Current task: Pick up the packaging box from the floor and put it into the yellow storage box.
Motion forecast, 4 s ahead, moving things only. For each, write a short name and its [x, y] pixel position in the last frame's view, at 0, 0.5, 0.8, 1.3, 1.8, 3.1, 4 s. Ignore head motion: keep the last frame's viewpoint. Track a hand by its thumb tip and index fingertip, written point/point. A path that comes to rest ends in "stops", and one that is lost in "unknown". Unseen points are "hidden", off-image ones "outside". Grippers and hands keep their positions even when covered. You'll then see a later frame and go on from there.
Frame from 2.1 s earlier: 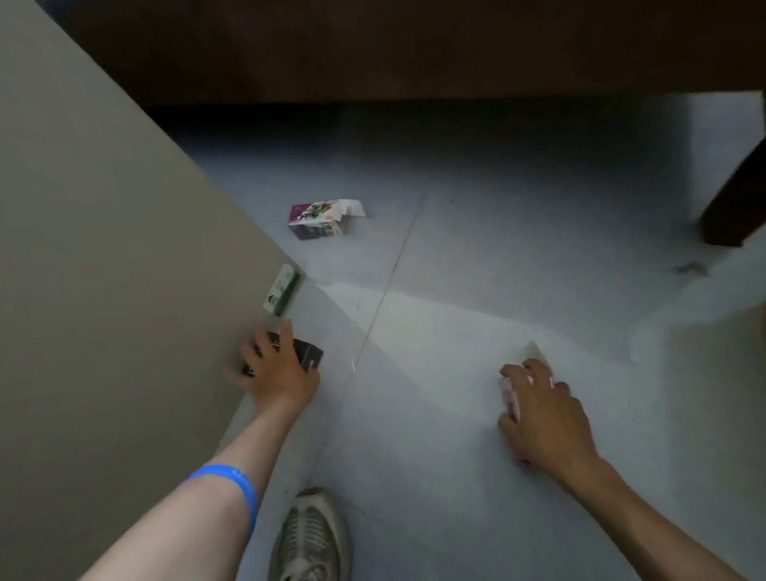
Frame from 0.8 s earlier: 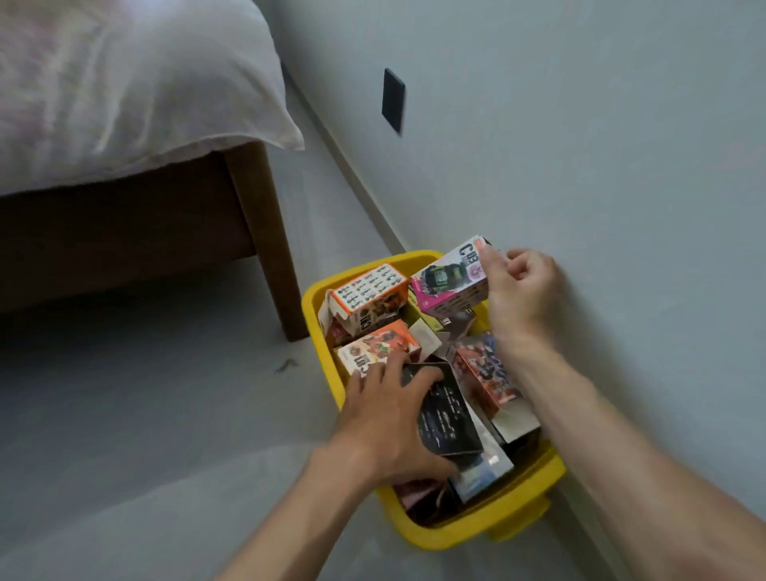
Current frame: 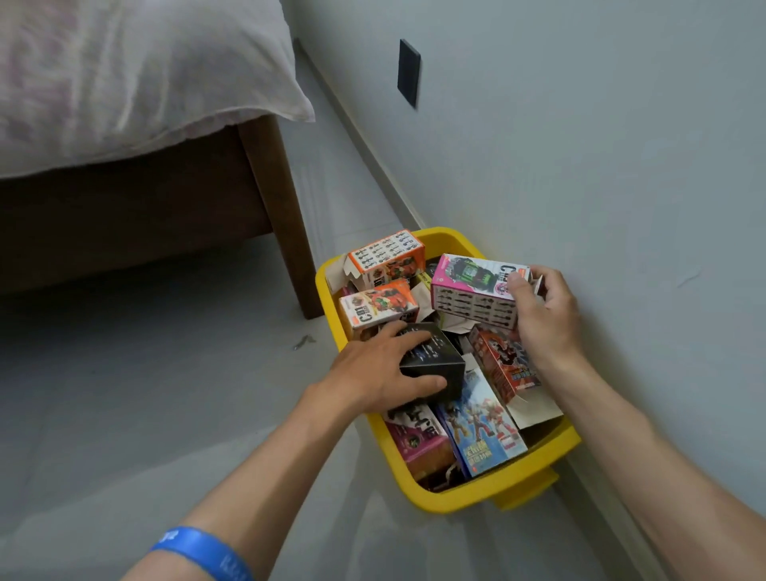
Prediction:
black packaging box: [429, 361] [421, 347] [416, 333] [417, 337] [356, 353] hidden [277, 383]
pink and white box with green car picture: [480, 291] [465, 291] [492, 295] [448, 400] [389, 429] stops
magenta and white box with open flap: outside outside outside outside outside outside [380, 251]
left hand: [443, 378]/[426, 329] [460, 388]/[433, 345] [406, 371]/[417, 335] [404, 365]/[417, 328] [384, 393]/[372, 334] outside [299, 313]/[298, 276]
right hand: [515, 270]/[517, 273] [505, 271]/[507, 273] [529, 277]/[537, 284] [457, 405]/[466, 391] [396, 342]/[412, 354] [156, 503]/[121, 459] [360, 281]/[393, 235]

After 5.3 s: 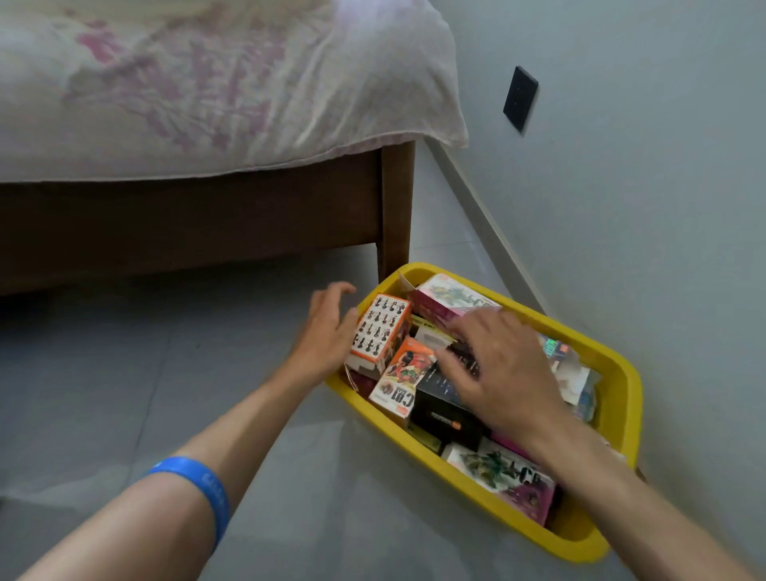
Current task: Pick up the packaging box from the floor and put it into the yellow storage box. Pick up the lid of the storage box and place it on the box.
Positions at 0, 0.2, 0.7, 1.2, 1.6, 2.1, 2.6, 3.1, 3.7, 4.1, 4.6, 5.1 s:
magenta and white box with open flap: [452, 301] [452, 301] [452, 301] [326, 332] [226, 343] [226, 343] [226, 343] hidden hidden hidden hidden hidden
yellow storage box: [485, 407] [472, 396] [387, 419] [400, 426] [300, 416] [192, 356] [192, 356] [192, 356] hidden hidden hidden hidden
white lid with yellow handle: hidden hidden hidden outside outside outside [172, 141] [287, 411] [283, 407] [280, 398] [286, 408] [296, 411]
left hand: [358, 310]/[359, 294] [351, 322]/[352, 321] [244, 379]/[239, 396] [266, 369]/[262, 347] [134, 414]/[138, 426] [23, 80]/[32, 84] outside [127, 423]/[125, 434] [159, 402]/[138, 363] [162, 406]/[141, 372] [170, 416]/[150, 379] [140, 414]/[130, 449]
right hand: [433, 366]/[447, 342] [428, 477]/[447, 434] [370, 429]/[377, 415] [328, 339]/[324, 309] [211, 221]/[198, 187] [248, 15]/outside [247, 298]/[195, 240] [297, 487]/[304, 451] [224, 457]/[197, 401] [239, 429]/[206, 406] [193, 404]/[167, 367] [193, 407]/[170, 372]

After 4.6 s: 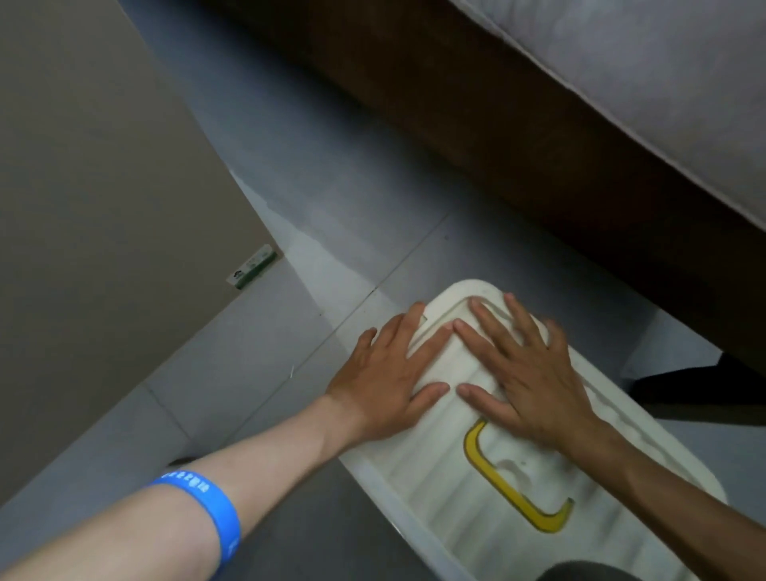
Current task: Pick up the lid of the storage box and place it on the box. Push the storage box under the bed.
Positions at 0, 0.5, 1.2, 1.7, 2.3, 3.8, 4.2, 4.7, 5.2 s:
yellow storage box: hidden hidden hidden hidden hidden hidden [547, 424] [522, 412] [546, 362]
white lid with yellow handle: [527, 467] [525, 467] [524, 465] [525, 462] [494, 448] [531, 428] [563, 315] [557, 319] [585, 293]
left hand: [444, 383]/[447, 325] [427, 359]/[386, 345] [403, 343]/[397, 357] [396, 340]/[385, 342] [539, 464]/[544, 382] [464, 510]/[454, 431] [467, 353]/[495, 305] [402, 372]/[433, 325] [454, 346]/[486, 274]
right hand: [460, 381]/[460, 319] [460, 386]/[459, 325] [459, 383]/[458, 323] [459, 376]/[456, 318] [627, 529]/[636, 475] outside/[583, 541] [592, 453]/[609, 410] [570, 507]/[584, 452] [566, 441]/[623, 390]

